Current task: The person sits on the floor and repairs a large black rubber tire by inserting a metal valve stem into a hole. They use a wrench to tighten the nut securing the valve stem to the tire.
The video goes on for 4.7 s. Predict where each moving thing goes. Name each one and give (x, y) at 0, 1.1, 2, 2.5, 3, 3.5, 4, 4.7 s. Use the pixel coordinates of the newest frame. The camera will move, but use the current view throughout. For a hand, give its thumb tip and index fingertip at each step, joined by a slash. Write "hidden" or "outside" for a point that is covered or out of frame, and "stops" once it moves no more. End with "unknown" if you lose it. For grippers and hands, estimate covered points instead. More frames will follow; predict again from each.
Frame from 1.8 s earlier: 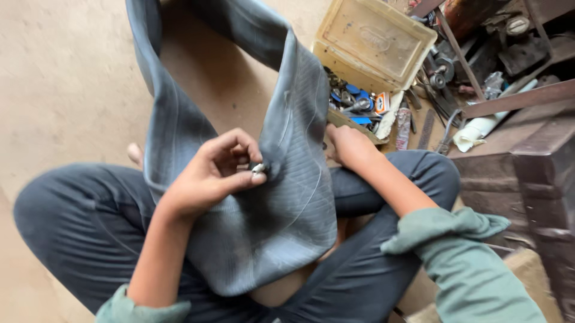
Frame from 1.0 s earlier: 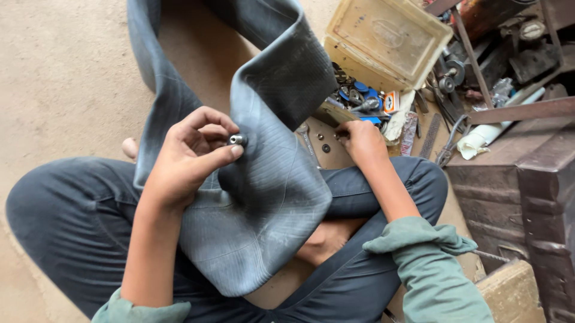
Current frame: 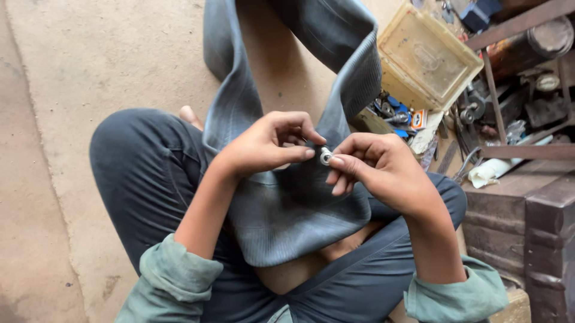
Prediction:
small metal nut: (346, 141) (346, 141) (346, 141) (338, 145) (323, 153) (328, 158) stops
left hand: (311, 154)/(309, 145) (316, 158)/(316, 149) (319, 163)/(325, 150) (318, 157)/(326, 144) (323, 163)/(329, 148) (324, 167)/(331, 150) (322, 164)/(330, 150) (320, 175)/(319, 139)
right hand: (333, 159)/(329, 166) (339, 161)/(334, 163) (362, 147)/(359, 139) (367, 133)/(373, 123) (332, 167)/(328, 150) (333, 170)/(341, 151) (343, 203)/(353, 178) (358, 178)/(327, 152)

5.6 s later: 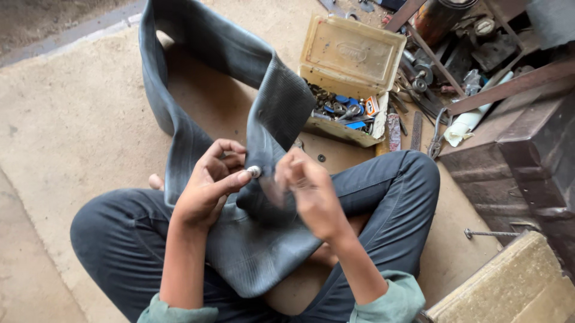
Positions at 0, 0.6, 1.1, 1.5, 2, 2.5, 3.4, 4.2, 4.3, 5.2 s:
black rubber inner tube: (256, 202) (255, 202) (251, 202) (253, 205) (247, 183) (253, 189) (270, 213) (274, 219) stops
silver open-end wrench: (298, 144) (298, 144) (298, 144) (298, 144) (298, 144) (321, 150) (335, 204) (294, 244) (295, 232) (230, 187)
metal valve stem: (254, 171) (257, 170) (252, 172) (250, 173) (224, 158) (258, 211) (283, 235) (287, 234) (288, 232) (293, 231)
small metal nut: (254, 171) (257, 169) (251, 171) (251, 173) (226, 159) (251, 211) (282, 230) (288, 232) (284, 229) (288, 226)
left hand: (251, 176)/(245, 148) (249, 175)/(243, 148) (243, 176)/(237, 150) (244, 180)/(236, 147) (216, 157)/(225, 149) (234, 200)/(244, 202) (273, 241)/(261, 187) (273, 242)/(261, 187) (272, 243)/(261, 189) (290, 243)/(273, 187)
right hand: (302, 163)/(279, 180) (300, 169)/(274, 172) (291, 161)/(271, 175) (282, 158)/(259, 163) (299, 157)/(308, 149) (301, 159)/(303, 151) (318, 215)/(299, 212) (313, 252)/(317, 246) (326, 237)/(325, 232) (295, 167)/(287, 153)

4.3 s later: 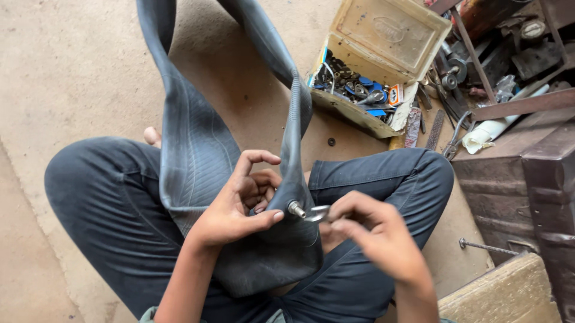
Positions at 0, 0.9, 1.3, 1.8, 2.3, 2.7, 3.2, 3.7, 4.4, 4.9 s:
black rubber inner tube: (286, 196) (283, 195) (288, 190) (290, 193) (289, 194) (292, 199) (300, 216) (278, 244) (275, 229) (276, 229)
silver open-end wrench: (332, 214) (270, 147) (306, 192) (313, 191) (283, 160) (274, 162) (360, 285) (384, 315) (344, 289) (350, 267)
metal valve stem: (298, 211) (303, 210) (302, 208) (305, 210) (306, 207) (308, 212) (315, 262) (302, 266) (299, 245) (306, 244)
small metal nut: (294, 207) (298, 205) (304, 207) (301, 207) (307, 205) (307, 209) (316, 251) (301, 253) (301, 241) (307, 241)
left hand: (280, 220)/(276, 162) (298, 222)/(289, 162) (295, 218)/(288, 157) (297, 223)/(293, 157) (299, 221)/(301, 167) (311, 225)/(297, 170) (315, 279)/(319, 253) (313, 279)/(286, 254) (298, 260)/(293, 255) (304, 260)/(298, 251)
right hand: (335, 222)/(335, 217) (317, 144)/(309, 128) (357, 194)/(359, 197) (374, 185)/(372, 183) (352, 144)/(350, 146) (328, 151)/(327, 151) (359, 203)/(355, 202) (366, 236)/(368, 232) (354, 287)/(351, 286) (386, 269)/(383, 261)

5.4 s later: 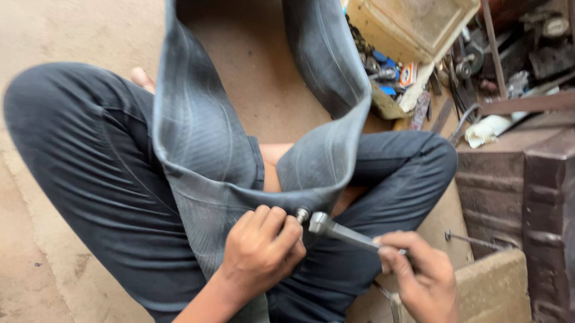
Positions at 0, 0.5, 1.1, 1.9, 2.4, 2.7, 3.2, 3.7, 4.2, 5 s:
black rubber inner tube: (270, 197) (272, 199) (272, 197) (272, 195) (269, 191) (246, 186) (241, 174) (235, 162) (230, 161) (230, 159)
silver open-end wrench: (359, 240) (353, 248) (355, 211) (341, 227) (353, 215) (345, 196) (348, 179) (310, 227) (345, 189) (335, 216)
metal valve stem: (301, 217) (300, 218) (303, 218) (302, 213) (302, 202) (300, 195) (298, 183) stops
small metal nut: (303, 214) (302, 214) (307, 215) (303, 211) (303, 201) (301, 193) (303, 185) stops
left hand: (297, 233)/(293, 226) (297, 230)/(293, 224) (299, 231)/(297, 221) (298, 220)/(297, 206) (296, 214)/(296, 200) (294, 205)/(295, 194) (281, 190)/(291, 179) (284, 187)/(293, 173) (286, 185)/(295, 175) (292, 186)/(297, 172)
right hand: (382, 249)/(377, 243) (375, 258)/(370, 255) (378, 210)/(378, 206) (351, 235)/(350, 229) (369, 223)/(359, 201) (343, 209)/(343, 184) (345, 188)/(335, 173) (298, 234)/(310, 218) (340, 196)/(338, 178) (332, 223)/(329, 206)

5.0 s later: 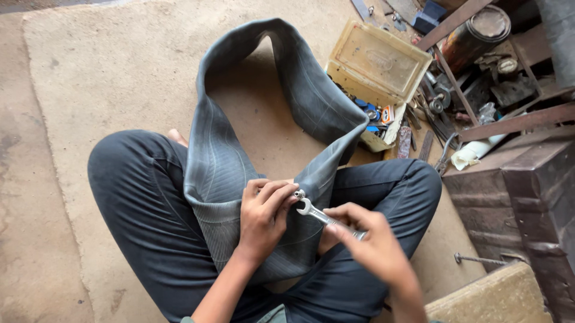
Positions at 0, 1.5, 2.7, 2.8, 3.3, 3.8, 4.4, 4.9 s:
silver open-end wrench: (332, 223) (316, 227) (334, 195) (334, 192) (300, 237) (330, 218) (325, 208) (316, 235)
right hand: (330, 228)/(327, 215) (311, 237)/(312, 220) (329, 208)/(315, 196) (329, 203)/(311, 190) (296, 234)/(303, 212) (335, 221)/(320, 202) (317, 207)/(307, 196) (321, 245)/(313, 227)

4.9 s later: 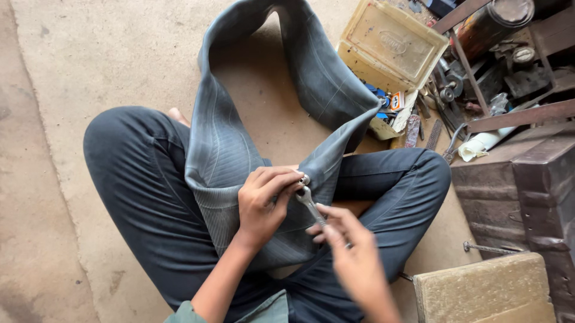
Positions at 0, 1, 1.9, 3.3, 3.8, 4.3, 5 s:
silver open-end wrench: (322, 219) (332, 155) (337, 211) (308, 157) (325, 188) (367, 184) (322, 151)
metal valve stem: (304, 180) (313, 182) (313, 192) (306, 183) (302, 183) (309, 186) (309, 185)
small metal nut: (305, 180) (314, 180) (314, 192) (307, 180) (303, 182) (310, 185) (309, 182)
left hand: (297, 185)/(300, 174) (309, 188)/(304, 184) (302, 189)/(306, 183) (299, 188)/(305, 180) (293, 187)/(296, 179) (300, 192)/(302, 185) (304, 189)/(297, 181)
right hand: (327, 230)/(319, 211) (325, 174)/(323, 157) (327, 201)/(332, 206) (310, 178)/(311, 163) (313, 187)/(329, 186) (365, 186)/(369, 180) (315, 179)/(322, 160)

